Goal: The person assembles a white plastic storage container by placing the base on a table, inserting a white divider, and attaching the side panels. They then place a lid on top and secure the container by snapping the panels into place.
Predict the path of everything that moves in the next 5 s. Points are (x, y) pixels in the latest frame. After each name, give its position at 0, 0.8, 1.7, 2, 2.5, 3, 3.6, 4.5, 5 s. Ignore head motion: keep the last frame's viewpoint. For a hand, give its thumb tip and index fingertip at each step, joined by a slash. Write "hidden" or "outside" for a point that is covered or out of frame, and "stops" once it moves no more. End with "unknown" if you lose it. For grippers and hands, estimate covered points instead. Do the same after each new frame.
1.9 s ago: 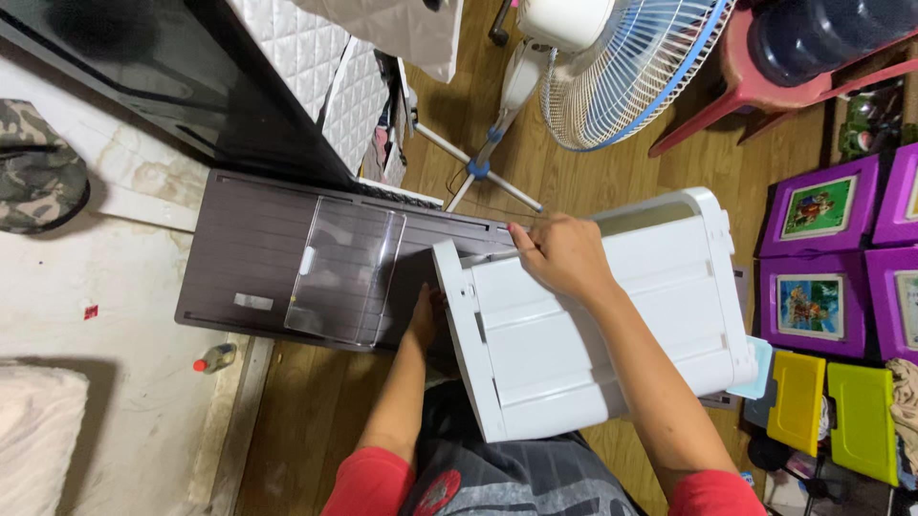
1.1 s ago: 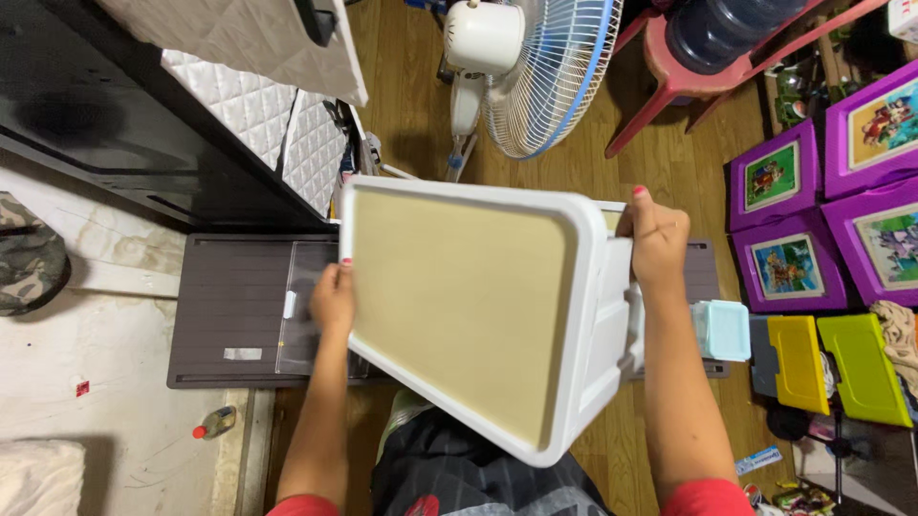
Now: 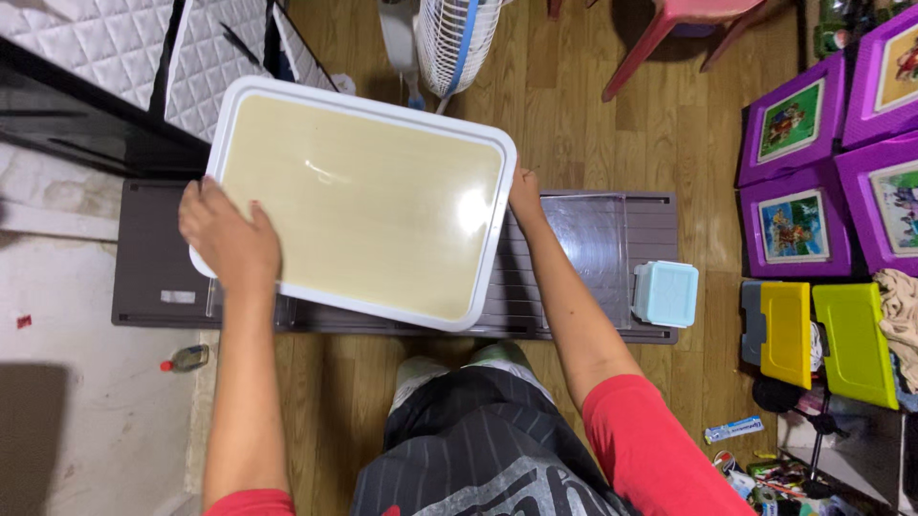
white plastic storage container body: (502, 251) (509, 281) (528, 258) (521, 254) (518, 251) (509, 248) (513, 252) (509, 251) (500, 246)
white-rimmed beige lid: (359, 204) (368, 219) (365, 230) (358, 228) (361, 231) (352, 231) (356, 231) (347, 231) (337, 228)
thin metal screwdriver: hidden (510, 318) (505, 326) (483, 321) (486, 317) (483, 314) hidden hidden (468, 305)
left hand: (255, 205)/(209, 182) (485, 336)/(475, 317) (499, 333)/(483, 324) (491, 322)/(476, 316) (495, 304)/(480, 315) (487, 296)/(474, 310) (500, 292)/(475, 313) (482, 291)/(473, 310) (473, 284)/(462, 303)
right hand: (515, 153)/(496, 181) (520, 333)/(512, 323) (514, 333)/(498, 316) (500, 330)/(479, 314) (502, 340)/(483, 316) (487, 318)/(470, 303) (490, 320)/(501, 331) (486, 317)/(503, 324) (468, 303)/(489, 324)

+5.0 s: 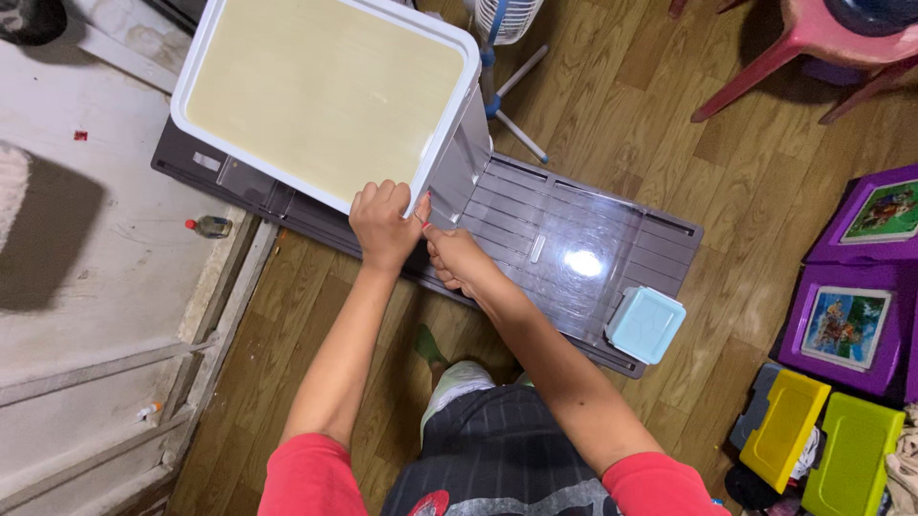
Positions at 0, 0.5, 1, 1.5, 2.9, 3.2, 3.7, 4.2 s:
white plastic storage container body: (462, 165) (464, 158) (474, 143) (473, 151) (483, 199) (485, 189) hidden hidden
white-rimmed beige lid: (326, 93) (333, 78) (345, 79) (348, 75) (371, 107) (357, 105) (388, 117) (378, 140)
thin metal screwdriver: (427, 225) (427, 222) (448, 227) hidden hidden hidden hidden hidden
left hand: (427, 196)/(405, 206) (417, 220)/(402, 201) (501, 44)/(500, 17) (516, 64)/(496, 59) (310, 12)/outside (181, 53)/(195, 49) (239, 91)/(264, 86) (214, 164)/(237, 125)
right hand: (429, 224)/(440, 252) (438, 220)/(453, 253) (452, 235)/(470, 268) (528, 91)/(512, 86) (546, 108)/(530, 119) (555, 56)/(542, 74) (493, 89)/(495, 97) (516, 95)/(517, 114)

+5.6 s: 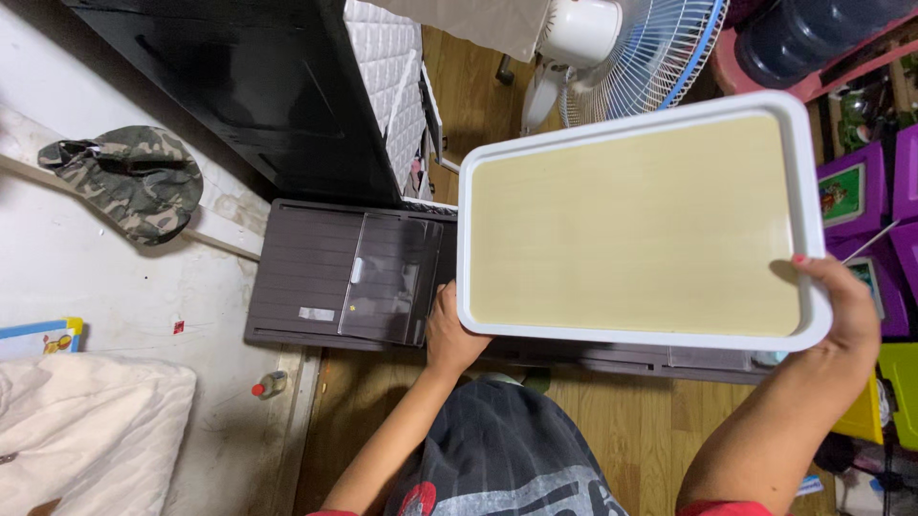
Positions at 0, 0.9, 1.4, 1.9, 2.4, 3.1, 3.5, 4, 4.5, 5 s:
white plastic storage container body: (602, 348) (584, 272) stops
white-rimmed beige lid: (631, 229) (606, 215) (607, 270) (559, 321) (467, 396) (344, 419) (341, 372) (316, 323) (322, 302) (309, 297)
thin metal screwdriver: (871, 241) (821, 207) (799, 317) (750, 370) (626, 333) (487, 394) (414, 385) (445, 294) (436, 288) (450, 306)
left hand: (500, 318)/(460, 279) (444, 273)/(449, 269) (481, 278)/(479, 271) (430, 332)/(428, 322) (344, 482)/(357, 467) outside/(294, 506) (317, 477)/(317, 459) (330, 396)/(340, 384) (334, 367)/(340, 360) (322, 361)/(326, 357)
right hand: (805, 262)/(795, 254) (768, 233)/(736, 198) (752, 330)/(741, 304) (722, 360)/(703, 352) (601, 349)/(591, 336) (466, 388)/(488, 366) (416, 387)/(416, 380) (436, 297)/(436, 295) (409, 290)/(457, 287) (433, 305)/(465, 307)

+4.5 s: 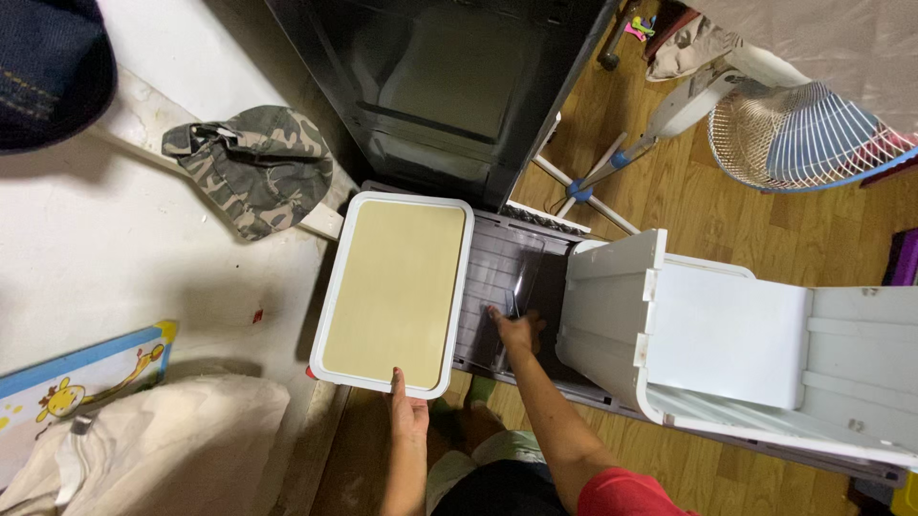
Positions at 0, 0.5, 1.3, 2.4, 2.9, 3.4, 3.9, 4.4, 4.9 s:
white plastic storage container body: (717, 351) (717, 351) (717, 351) (717, 351) (717, 351) (727, 358) (746, 360) (784, 363) (816, 399)
white-rimmed beige lid: (393, 294) (380, 284) (387, 275) (380, 264) stops
thin metal screwdriver: (516, 308) (528, 331) (524, 336) (784, 489) (886, 445) (873, 426) (867, 418) (892, 387) (663, 244)
clear plastic door panel: (502, 284) (502, 301) (506, 317) stops
left hand: (396, 369)/(400, 361) (384, 359)/(385, 353) (388, 343)/(367, 355) (661, 399)/(666, 383) (843, 480)/(850, 464) (857, 471)/(856, 454) (848, 468)/(835, 454) (856, 422)/(837, 402) (706, 380)/(704, 359)
right hand: (489, 305)/(537, 311) (511, 327)/(542, 335) (521, 337)/(546, 340) (788, 494)/(775, 481) (883, 439)/(874, 435) (871, 443)/(868, 423) (866, 442)/(860, 414) (898, 400)/(884, 385) (670, 262)/(675, 255)

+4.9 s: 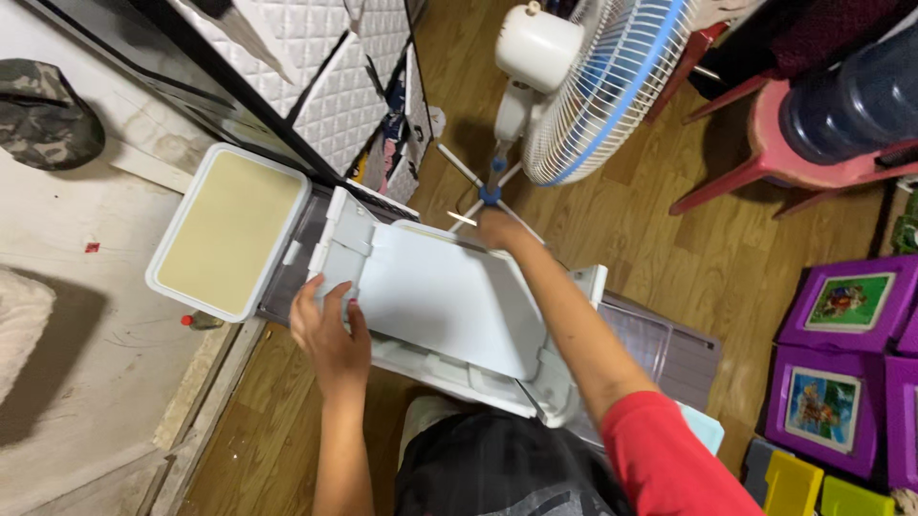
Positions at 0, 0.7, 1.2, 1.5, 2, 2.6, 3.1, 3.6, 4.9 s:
white plastic storage container body: (445, 330) (454, 322) (439, 332) (433, 355) (465, 424) stops
flat white divider panel: (448, 301) (456, 295) (441, 291) (430, 290) (383, 278) (307, 333) (260, 405) outside (248, 264)
thin metal screwdriver: (465, 219) (473, 243) hidden hidden hidden (453, 204) (412, 352) (382, 462) (346, 284)
left hand: (353, 306)/(349, 287) (323, 300)/(332, 277) (324, 299)/(331, 276) (326, 296)/(331, 280) (358, 333)/(361, 298) (327, 352)/(340, 315) (220, 385)/(267, 383) outside/(219, 495) (247, 298)/(252, 285)
right hand: (466, 235)/(483, 232) (472, 241)/(481, 248) (476, 234)/(483, 246) (496, 227)/(496, 235) (510, 196)/(510, 224) (482, 200)/(484, 199) (413, 351)/(413, 344) (362, 476)/(363, 467) (340, 294)/(350, 279)

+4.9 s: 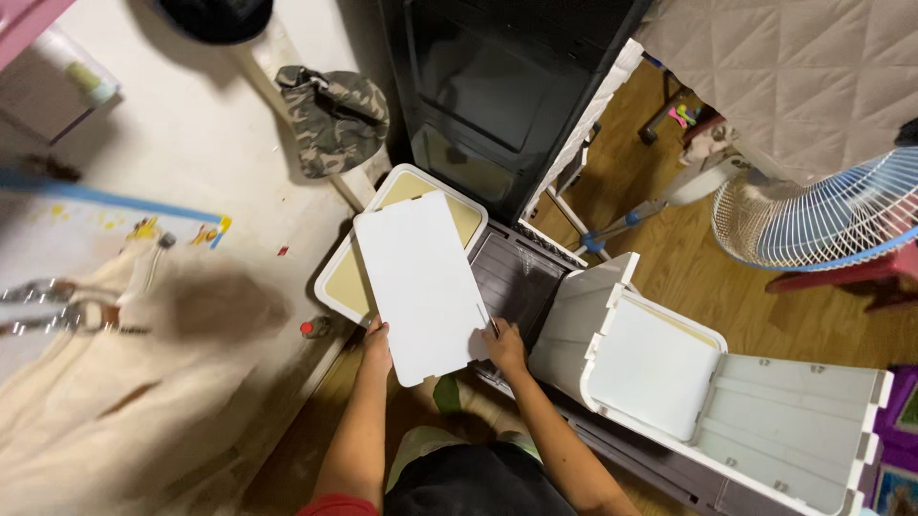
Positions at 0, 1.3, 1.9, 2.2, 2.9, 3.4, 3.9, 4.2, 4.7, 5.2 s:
white plastic storage container body: (688, 387) (688, 387) (644, 371) (645, 370) (654, 412) (659, 400) (676, 419) (695, 453) (638, 418) (649, 410)
flat white divider panel: (423, 287) (448, 264) (490, 300) stops
thin metal screwdriver: (489, 321) (761, 483) (794, 372) (784, 383) outside outside (785, 503) (753, 363) (708, 280) (763, 342)
left hand: (388, 313)/(390, 300) (455, 322)/(435, 307) (608, 391)/(540, 374) (597, 399)/(542, 368) (590, 372)/(576, 335) (602, 329)/(608, 313) (637, 393)/(639, 327) outside outside (560, 500)/(560, 502)
right hand: (483, 330)/(493, 316) (780, 483)/(742, 471) (783, 385)/(797, 377) (783, 396)/(795, 381) outside outside (759, 509)/(780, 508) (748, 374)/(775, 357) (698, 304)/(701, 298) (785, 349)/(792, 347)

